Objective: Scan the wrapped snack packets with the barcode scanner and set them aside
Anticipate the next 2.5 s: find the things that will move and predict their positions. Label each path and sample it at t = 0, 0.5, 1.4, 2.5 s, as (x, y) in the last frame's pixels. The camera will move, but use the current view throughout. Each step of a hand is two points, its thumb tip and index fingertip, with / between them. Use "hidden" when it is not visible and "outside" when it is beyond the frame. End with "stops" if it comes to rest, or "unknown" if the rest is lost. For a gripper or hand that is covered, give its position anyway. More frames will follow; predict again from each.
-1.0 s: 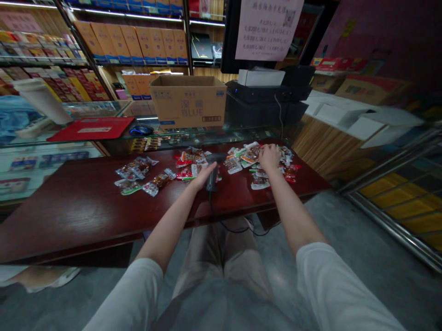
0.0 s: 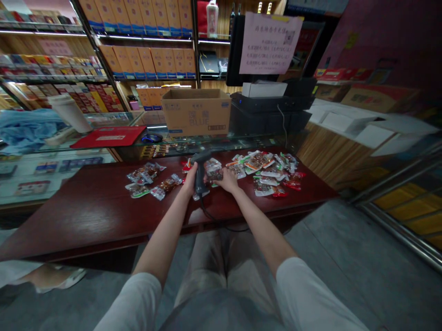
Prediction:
black handheld barcode scanner: (208, 171) (204, 171) (222, 173) (194, 171)
clear snack packet with green trim: (214, 171) (247, 164) (258, 165) (259, 160)
right hand: (214, 181)/(220, 175) (242, 166)/(248, 160) (253, 168)/(261, 158) (251, 163)/(253, 154)

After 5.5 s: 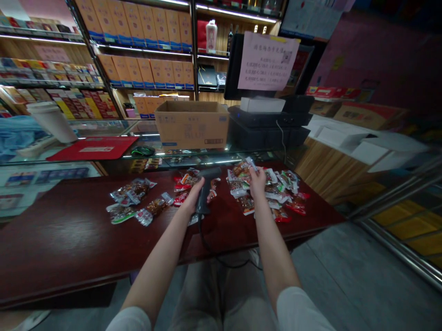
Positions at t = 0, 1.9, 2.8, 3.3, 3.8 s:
black handheld barcode scanner: (205, 188) (175, 192) (185, 187) (199, 187) (207, 188)
clear snack packet with white edges: (244, 169) (262, 179) hidden hidden hidden
clear snack packet with orange trim: hidden (208, 184) (212, 182) (239, 173) (247, 176)
left hand: (204, 176)/(213, 188) (179, 186)/(178, 191) (188, 179)/(187, 185) (203, 177)/(205, 181) (212, 181)/(215, 186)
right hand: (250, 168)/(253, 170) (254, 182)/(255, 175) (212, 182)/(217, 177) (235, 179)/(240, 170) (239, 183)/(251, 170)

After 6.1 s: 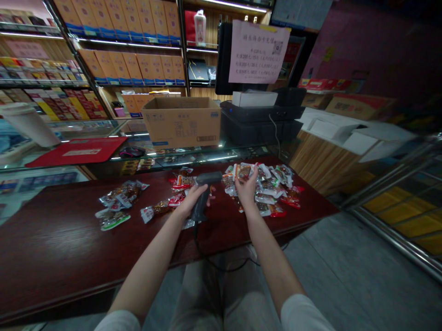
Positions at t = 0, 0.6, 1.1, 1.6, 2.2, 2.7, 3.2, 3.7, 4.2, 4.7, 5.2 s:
black handheld barcode scanner: (203, 192) (181, 182) (169, 188) (168, 190) (186, 190) (205, 192) stops
clear snack packet with orange trim: (244, 172) (260, 174) hidden hidden hidden hidden hidden hidden hidden hidden hidden
clear snack packet with orange trim: hidden (200, 195) (194, 197) (205, 186) (241, 182) (241, 181) (241, 182) (240, 180) (243, 174) stops
left hand: (208, 185)/(213, 190) (185, 174)/(188, 179) (170, 178)/(173, 185) (170, 180)/(172, 188) (191, 181)/(194, 188) (211, 184)/(216, 189) (210, 184)/(214, 189) stops
right hand: (236, 178)/(255, 166) (252, 175)/(257, 169) (209, 191)/(208, 185) (216, 181)/(218, 182) (250, 170)/(246, 171) (248, 173)/(249, 173) (252, 174)/(250, 173) (244, 177)/(249, 168) (243, 179)/(252, 166) stops

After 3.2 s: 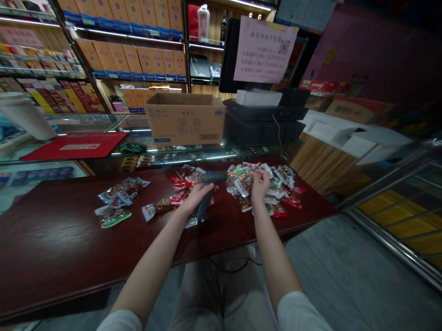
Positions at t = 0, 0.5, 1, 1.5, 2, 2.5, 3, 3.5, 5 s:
black handheld barcode scanner: (208, 191) (207, 191) (207, 190) (208, 192) (207, 191) (180, 187) (178, 192) (179, 192) (196, 188)
clear snack packet with white and orange ends: (193, 180) (193, 180) (193, 180) (193, 180) (193, 180) (193, 180) (193, 180) (193, 180) (249, 172)
left hand: (215, 183)/(218, 188) (213, 183)/(217, 188) (213, 183)/(217, 188) (214, 184)/(218, 191) (212, 184)/(218, 188) (186, 176)/(186, 185) (183, 182)/(183, 192) (183, 182)/(184, 191) (201, 180)/(206, 185)
right hand: (257, 174)/(254, 173) (247, 176)/(253, 168) (246, 178)/(256, 165) (246, 180)/(254, 165) (247, 178)/(256, 165) (240, 180)/(238, 176) (233, 187)/(236, 173) (237, 184)/(237, 177) (250, 174)/(257, 171)

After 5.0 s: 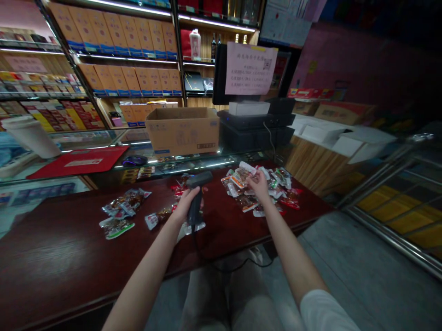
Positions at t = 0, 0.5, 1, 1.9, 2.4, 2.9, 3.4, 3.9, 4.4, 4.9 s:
black handheld barcode scanner: (196, 194) (220, 196) (222, 197) (207, 192) (172, 199) (162, 205) (164, 207) (202, 200) (200, 201) (204, 204)
clear snack packet with white and orange ends: (242, 176) (249, 179) (250, 179) (264, 177) hidden hidden hidden hidden hidden hidden
red snack packet: (179, 190) (179, 190) (179, 190) (179, 190) (179, 190) (177, 195) (213, 185) (242, 180) (239, 183) (234, 185)
left hand: (200, 186)/(206, 191) (227, 189)/(228, 195) (229, 192)/(230, 199) (212, 182)/(217, 189) (176, 190)/(177, 199) (161, 197)/(167, 200) (164, 199)/(169, 202) (207, 192)/(211, 195) (203, 193)/(209, 196) (209, 196)/(213, 201)
right hand: (246, 179)/(253, 175) (256, 181)/(261, 178) (256, 182)/(259, 179) (262, 180)/(264, 176) (217, 195)/(213, 192) (189, 197)/(186, 192) (225, 175)/(226, 176) (249, 175)/(251, 174) (245, 179)/(246, 176) (241, 182)/(241, 179)

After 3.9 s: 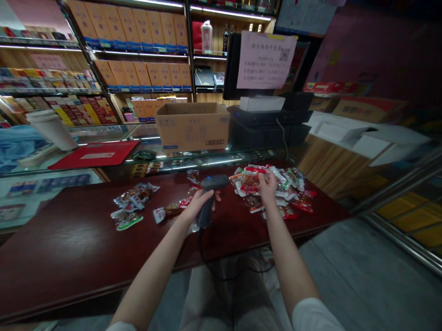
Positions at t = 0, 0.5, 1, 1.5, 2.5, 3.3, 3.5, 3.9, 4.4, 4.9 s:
black handheld barcode scanner: (209, 198) (207, 199) (211, 202) (208, 200) (199, 196) (184, 193) (180, 195) (176, 203) (182, 203) (211, 197)
red snack packet: (252, 179) (248, 183) (243, 184) (248, 186) (256, 193) hidden hidden hidden hidden hidden
clear snack packet with green stripe: hidden hidden hidden hidden hidden (201, 218) (201, 218) (209, 210) (232, 188) (262, 179)
left hand: (214, 190)/(219, 193) (210, 190)/(216, 194) (216, 194)/(220, 199) (213, 193)/(217, 196) (201, 188)/(207, 191) (184, 183)/(193, 189) (181, 185)/(189, 193) (178, 192)/(185, 198) (184, 191)/(189, 203) (215, 186)/(221, 194)
right hand: (259, 174)/(261, 173) (254, 178)/(255, 175) (249, 181)/(249, 178) (255, 179)/(258, 172) (257, 184)/(258, 179) (201, 217)/(205, 211) (203, 218)/(207, 211) (209, 212)/(214, 205) (236, 184)/(239, 187) (269, 173)/(269, 174)

